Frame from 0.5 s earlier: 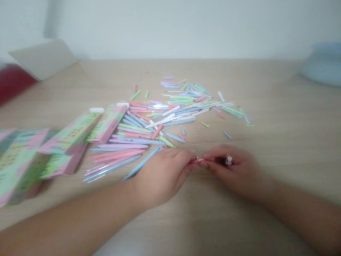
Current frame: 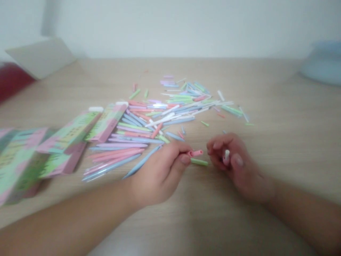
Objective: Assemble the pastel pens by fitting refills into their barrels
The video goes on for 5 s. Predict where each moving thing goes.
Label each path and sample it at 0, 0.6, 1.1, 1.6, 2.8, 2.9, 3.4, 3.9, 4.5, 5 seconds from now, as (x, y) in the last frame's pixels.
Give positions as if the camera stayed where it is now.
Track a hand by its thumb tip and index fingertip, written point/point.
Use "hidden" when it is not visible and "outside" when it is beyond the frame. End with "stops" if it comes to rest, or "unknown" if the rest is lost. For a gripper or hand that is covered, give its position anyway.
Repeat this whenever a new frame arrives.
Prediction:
white refill with pink end: (226, 156) (202, 163) (201, 175) (202, 181) (201, 164) (204, 164) (203, 164) stops
pink pen barrel: (196, 153) (179, 166) hidden hidden (188, 163) stops
left hand: (189, 160)/(192, 159) (175, 152)/(184, 167) (188, 166)/(183, 180) (196, 182)/(190, 185) (187, 168)/(190, 161) (191, 164)/(190, 162) (193, 164)/(191, 161) (193, 163)/(191, 161) (193, 165)/(192, 164) (195, 166)/(195, 162)
right hand: (224, 157)/(211, 151) (210, 168)/(210, 168) (210, 180)/(210, 184) (208, 189)/(210, 194) (207, 165)/(211, 168) (207, 164)/(210, 168) (203, 168)/(209, 173) (203, 168)/(206, 173) (202, 169)/(206, 174) (201, 169)/(201, 170)

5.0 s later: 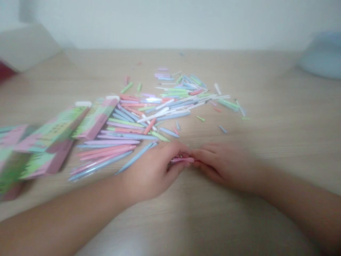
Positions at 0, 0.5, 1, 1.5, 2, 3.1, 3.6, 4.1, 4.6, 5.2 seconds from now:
white refill with pink end: (196, 159) (197, 158) (195, 137) (195, 137) (196, 134) (194, 135) (190, 134) stops
pink pen barrel: (182, 160) (181, 164) (180, 167) hidden hidden hidden hidden hidden hidden hidden
green pen barrel: (193, 161) (193, 161) (198, 179) (192, 171) (187, 164) hidden hidden hidden hidden hidden
white pen barrel: (171, 148) (171, 148) (171, 148) (171, 148) hidden (155, 137) (153, 139) stops
left hand: (189, 162)/(189, 158) (185, 161)/(193, 157) (186, 166)/(176, 173) (204, 230)/(193, 206) (176, 162)/(175, 163) (169, 152)/(171, 152) (171, 154)/(174, 153) (172, 153)/(174, 153) (173, 154)/(175, 153) (175, 154)/(176, 153)
right hand: (196, 165)/(196, 166) (208, 161)/(213, 165) (202, 144)/(203, 140) (199, 142)/(205, 146) (201, 140)/(205, 144) (196, 138)/(189, 127) (157, 112)/(154, 111) (137, 114)/(128, 104) (153, 111)/(139, 104) (143, 112)/(149, 114)

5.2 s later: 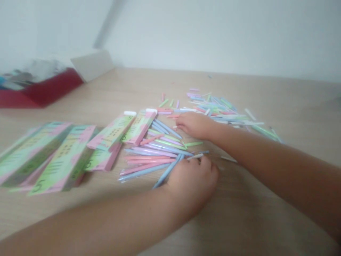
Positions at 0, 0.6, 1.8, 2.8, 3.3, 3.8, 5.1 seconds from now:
short white pen piece: hidden (224, 146) hidden hidden hidden hidden (229, 180)
left hand: (208, 175)/(208, 173) (212, 172)/(206, 165) (226, 198)/(225, 200) (229, 206)/(229, 204) (227, 204)/(229, 204) (222, 199)/(227, 200) (224, 177)/(220, 187)
right hand: (177, 127)/(180, 129) (222, 151)/(221, 155) (205, 140)/(203, 142) (197, 143)/(196, 148) (191, 144)/(190, 146) (225, 153)/(224, 154) (236, 186)/(236, 184)

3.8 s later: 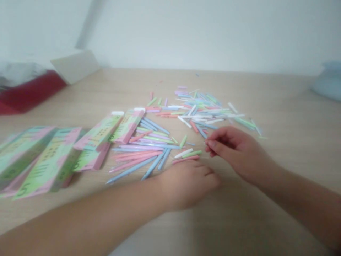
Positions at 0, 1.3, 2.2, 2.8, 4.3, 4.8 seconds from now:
left hand: (207, 185)/(212, 185) (207, 164)/(205, 174) (204, 164)/(204, 173) (204, 164)/(205, 174) stops
right hand: (207, 142)/(206, 143) (217, 171)/(218, 169) (218, 171)/(218, 172) (218, 170)/(217, 170) (219, 171)/(220, 172) (218, 171)/(221, 173)

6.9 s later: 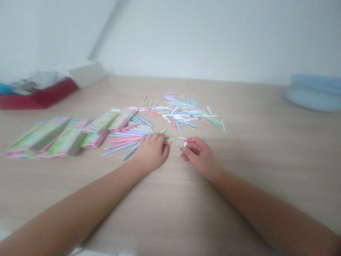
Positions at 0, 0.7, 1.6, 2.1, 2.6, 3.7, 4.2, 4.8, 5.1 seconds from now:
white refill with pink end: (183, 138) hidden (189, 141) (194, 142) (189, 139) hidden hidden (192, 141) (192, 141)
short white pen piece: (185, 144) hidden (181, 143) (181, 143) hidden (185, 142) (183, 143) (181, 145) (178, 138)
white pen barrel: (165, 119) (165, 119) (165, 119) (165, 119) (165, 119) (165, 119) (166, 118) (185, 117) (199, 143)
left hand: (168, 145)/(167, 139) (184, 155)/(190, 143) (184, 150)/(184, 141) (183, 149)/(185, 139) (181, 146)/(182, 144) (180, 148)/(180, 149) (181, 151)/(180, 154) (181, 146)/(185, 146) (179, 141)/(179, 140)
right hand: (181, 147)/(184, 143) (177, 143)/(181, 133) (195, 142)/(197, 148) (194, 141)/(192, 141) (196, 141)/(192, 140) (188, 136)/(185, 130) (168, 121)/(170, 122) (192, 122)/(189, 129) (207, 146)/(208, 157)

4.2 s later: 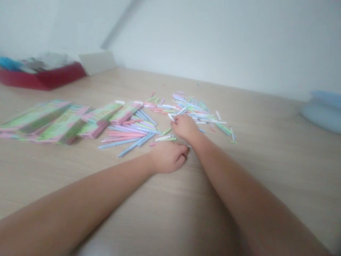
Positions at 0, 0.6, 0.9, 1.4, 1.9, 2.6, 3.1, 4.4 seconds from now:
short white pen piece: (186, 148) (184, 149) (182, 141) hidden hidden hidden hidden (190, 164)
white pen barrel: (172, 118) (193, 119) (206, 150) (188, 164) (188, 163) (196, 159) stops
left hand: (183, 156)/(182, 159) (185, 151)/(188, 151) (183, 145)/(183, 144) (172, 144)/(177, 145) (169, 160)/(165, 158) (191, 165)/(186, 168) (189, 166)/(194, 172) (194, 168)/(190, 164)
right hand: (173, 121)/(175, 122) (199, 126)/(195, 133) (213, 156)/(213, 167) (198, 171)/(202, 176) (197, 169)/(202, 175) (195, 177)/(192, 163) (199, 179)/(204, 181) (197, 175)/(193, 172)

